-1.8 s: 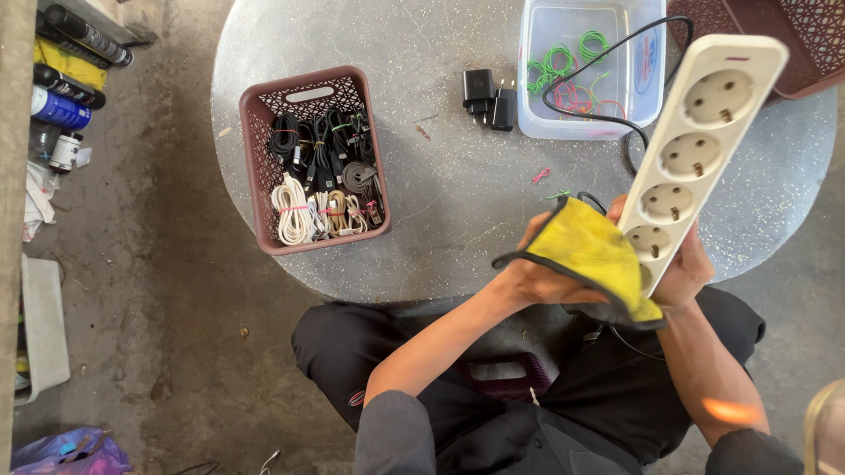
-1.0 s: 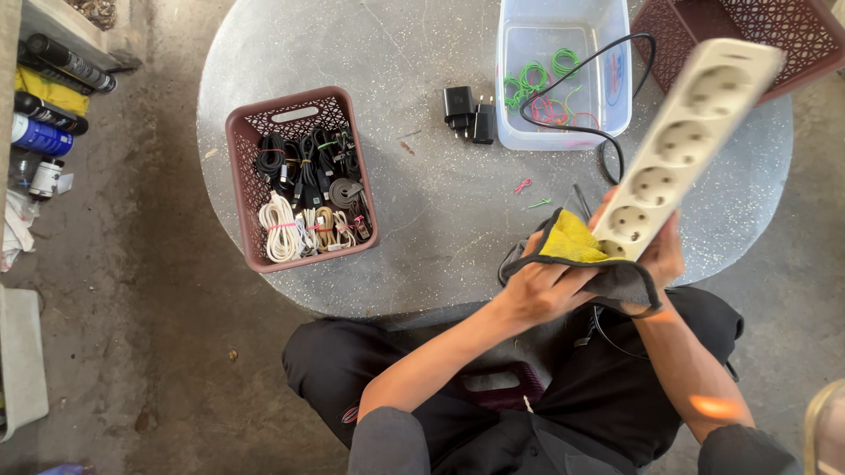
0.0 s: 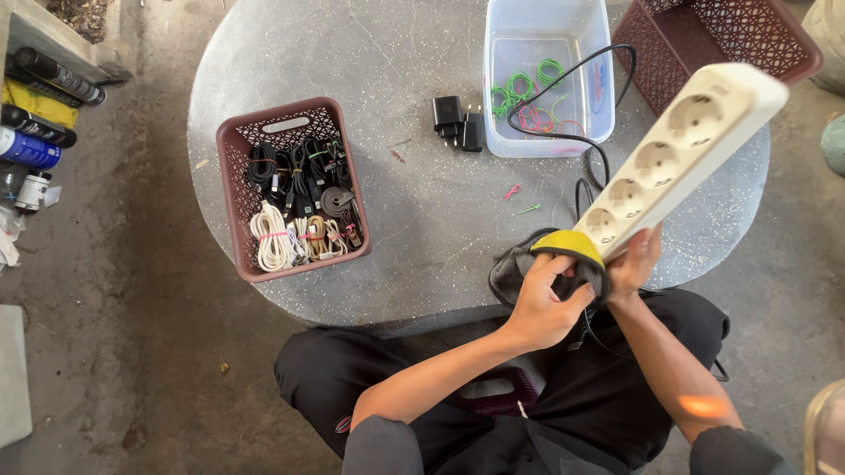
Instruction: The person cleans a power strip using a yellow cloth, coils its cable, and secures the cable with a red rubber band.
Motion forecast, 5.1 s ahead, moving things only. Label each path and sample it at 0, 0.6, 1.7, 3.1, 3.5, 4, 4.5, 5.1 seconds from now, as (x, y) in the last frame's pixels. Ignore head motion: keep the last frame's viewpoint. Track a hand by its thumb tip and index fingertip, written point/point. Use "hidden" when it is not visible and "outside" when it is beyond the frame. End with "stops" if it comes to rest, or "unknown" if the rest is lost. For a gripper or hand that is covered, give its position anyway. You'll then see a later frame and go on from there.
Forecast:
white power strip: (667, 169) (603, 169) (633, 148) (587, 169) (573, 196) (641, 155) (673, 141) (593, 133)
yellow and grey cloth: (554, 264) (599, 260) (525, 219) (611, 257) (570, 154) (632, 221) (609, 284) (561, 213)
black power strip cable: (581, 140) (578, 72) (579, 138) (612, 158) (628, 97) (583, 141) (594, 143) (615, 188)
left hand: (593, 290)/(588, 267) (587, 299)/(607, 275) (472, 199)/(513, 178) (551, 269)/(565, 233) (552, 170)/(554, 128) (606, 258)/(607, 230) (616, 319)/(616, 295) (564, 229)/(568, 204)
right hand: (647, 230)/(635, 200) (641, 210)/(606, 190) (587, 212)/(608, 170) (584, 215)/(571, 198) (573, 232)/(553, 214) (648, 209)/(621, 189) (693, 176)/(645, 151) (592, 195)/(570, 181)

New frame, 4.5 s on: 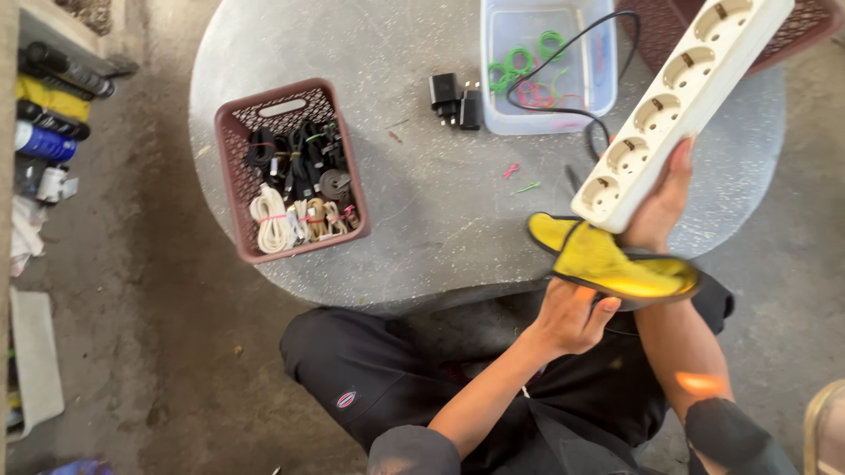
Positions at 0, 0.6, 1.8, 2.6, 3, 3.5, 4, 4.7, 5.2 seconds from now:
white power strip: (673, 112) (599, 108) (487, 208) (436, 230) stops
yellow and grey cloth: (610, 264) (563, 191) (430, 249) (409, 257) stops
black power strip cable: (594, 119) (619, 166) (612, 158) (617, 202) (593, 217) (579, 212) (565, 196) (545, 228) (527, 217)
left hand: (617, 299)/(618, 276) (561, 208)/(564, 182) (499, 239)/(497, 191) (498, 233)/(486, 184) (556, 275)/(545, 217) (493, 230)/(502, 251) (487, 215)/(488, 186) (430, 199)/(480, 184) (248, 220)/(290, 206)
right hand: (697, 149)/(647, 126) (593, 174)/(572, 161) (548, 224)/(542, 197) (733, 159)/(741, 153) (585, 261)/(567, 235) (616, 213)/(613, 207) (494, 251)/(497, 245) (551, 252)/(550, 238) (568, 288)/(562, 247)

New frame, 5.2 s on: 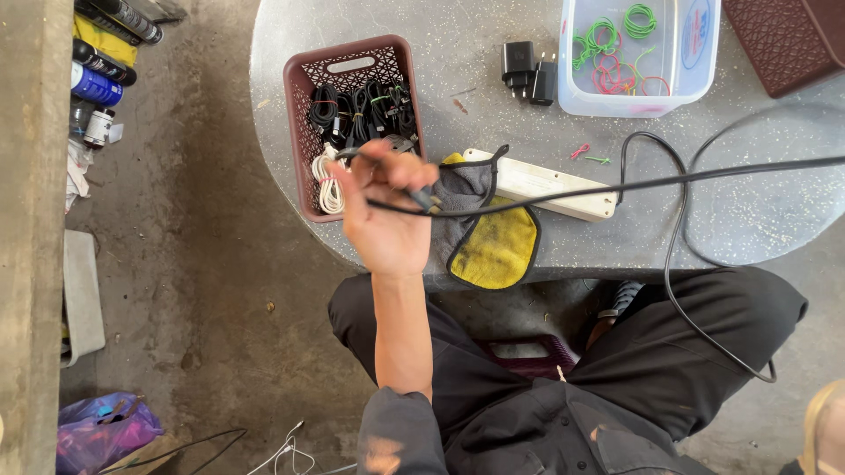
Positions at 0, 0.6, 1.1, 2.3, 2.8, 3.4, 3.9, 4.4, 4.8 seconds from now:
black power strip cable: (621, 187) (621, 192) (637, 150) (535, 235) (572, 248) (595, 214) (586, 210) (513, 169) (522, 171)
left hand: (324, 170)/(371, 158) (523, 172)/(531, 143) (580, 208)/(590, 209) (453, 166)/(488, 186) (503, 155)/(521, 191) (621, 224)/(615, 236) (612, 218)/(590, 248) (482, 161)/(505, 187) (564, 190)/(532, 157)
right hand: (636, 269)/(633, 227) (554, 257)/(557, 191) (748, 113)/(761, 109) (551, 243)/(549, 236) (654, 200)/(650, 192) (618, 195)/(629, 175) (617, 177)/(630, 167) (639, 179)/(627, 170) (564, 234)/(557, 215)

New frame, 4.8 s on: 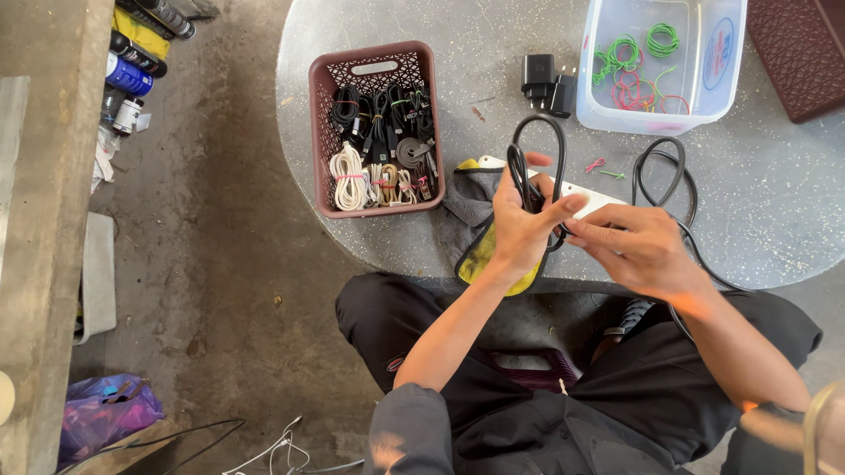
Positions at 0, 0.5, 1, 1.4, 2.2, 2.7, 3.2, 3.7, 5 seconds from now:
black power strip cable: (539, 178) (531, 188) (498, 206) (526, 217) (581, 242) (584, 226) (584, 212) (598, 218) (607, 223)
left hand: (580, 199)/(550, 165) (556, 187)/(550, 183) (496, 159)/(497, 192) (538, 168)/(531, 219) (615, 238)/(621, 250) (611, 214)/(616, 230) (608, 204)/(600, 217) (627, 243)/(609, 217) (621, 246)/(626, 214)
right hand: (576, 243)/(571, 224) (573, 257)/(555, 243) (568, 267)/(562, 244) (669, 247)/(665, 226) (674, 236)/(673, 215) (632, 202)/(638, 192) (639, 226)/(622, 216) (638, 222)/(611, 215) (622, 238)/(621, 205)

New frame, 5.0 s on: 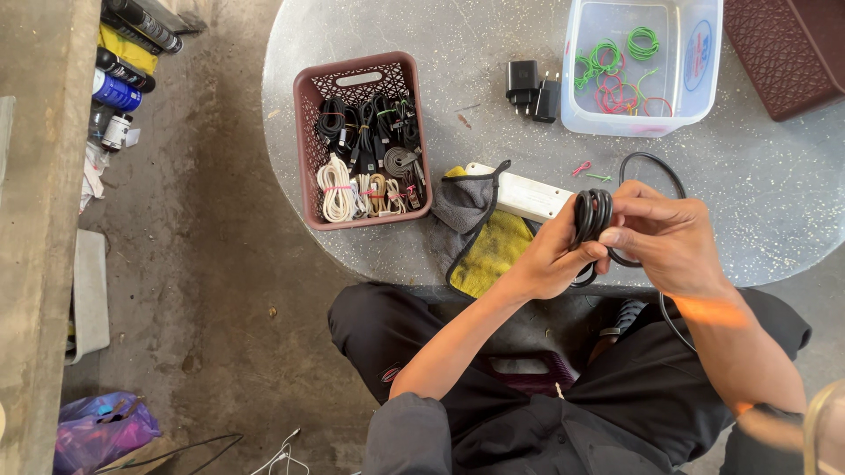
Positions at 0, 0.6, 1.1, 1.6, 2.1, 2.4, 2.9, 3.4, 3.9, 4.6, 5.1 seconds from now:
black power strip cable: (591, 224) (576, 222) (513, 216) (511, 215) (497, 213) (566, 227) (579, 237) (567, 233) (572, 211) (581, 225) (589, 227)
left hand: (605, 246)/(610, 215) (610, 236)/(601, 227) (490, 191)/(515, 200) (484, 190)/(509, 199) (475, 173)/(503, 206) (582, 210)/(597, 235) (605, 225)/(624, 252) (601, 233)/(583, 251) (597, 232)/(581, 218) (617, 285)/(597, 239) (618, 260)/(609, 242)
right hand: (607, 239)/(603, 206) (589, 223)/(592, 189) (538, 261)/(554, 179) (567, 262)/(557, 194) (633, 244)/(622, 227) (640, 262)/(630, 240) (660, 235)/(666, 214) (653, 223)/(653, 205) (612, 241)/(605, 225) (604, 263)/(594, 246) (610, 231)/(576, 187)

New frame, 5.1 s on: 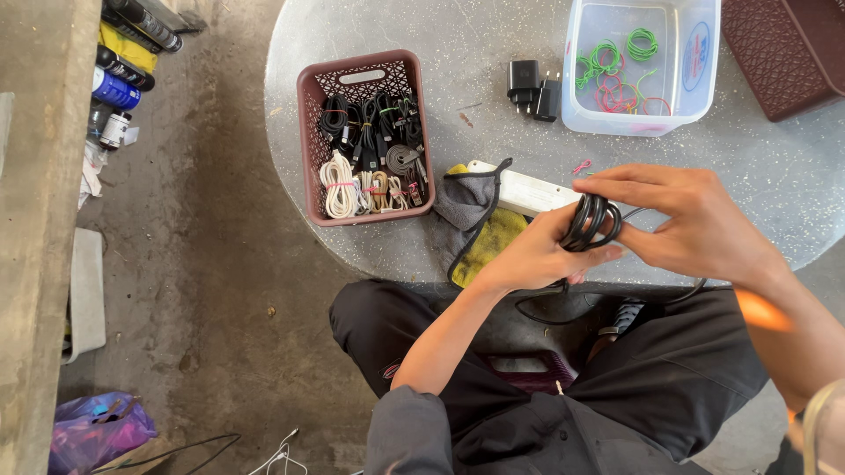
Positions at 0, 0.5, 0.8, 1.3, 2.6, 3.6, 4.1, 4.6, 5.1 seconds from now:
black power strip cable: (590, 224) (596, 226) (579, 210) (580, 200) (592, 234) (604, 246) (580, 226) (597, 220) (600, 219)
left hand: (619, 256)/(610, 239) (630, 255)/(618, 251) (598, 223)/(603, 217) (589, 220)/(586, 209) (625, 242)/(615, 258) (631, 262)/(638, 281) (602, 224)/(603, 244) (643, 264)/(604, 230) (604, 237)/(592, 207)
right hand: (611, 228)/(578, 183) (619, 204)/(588, 185) (594, 237)/(567, 165) (564, 188)/(564, 139) (650, 238)/(649, 207) (646, 224)/(643, 207) (677, 231)/(657, 226) (625, 232)/(626, 217) (602, 247)/(587, 216)

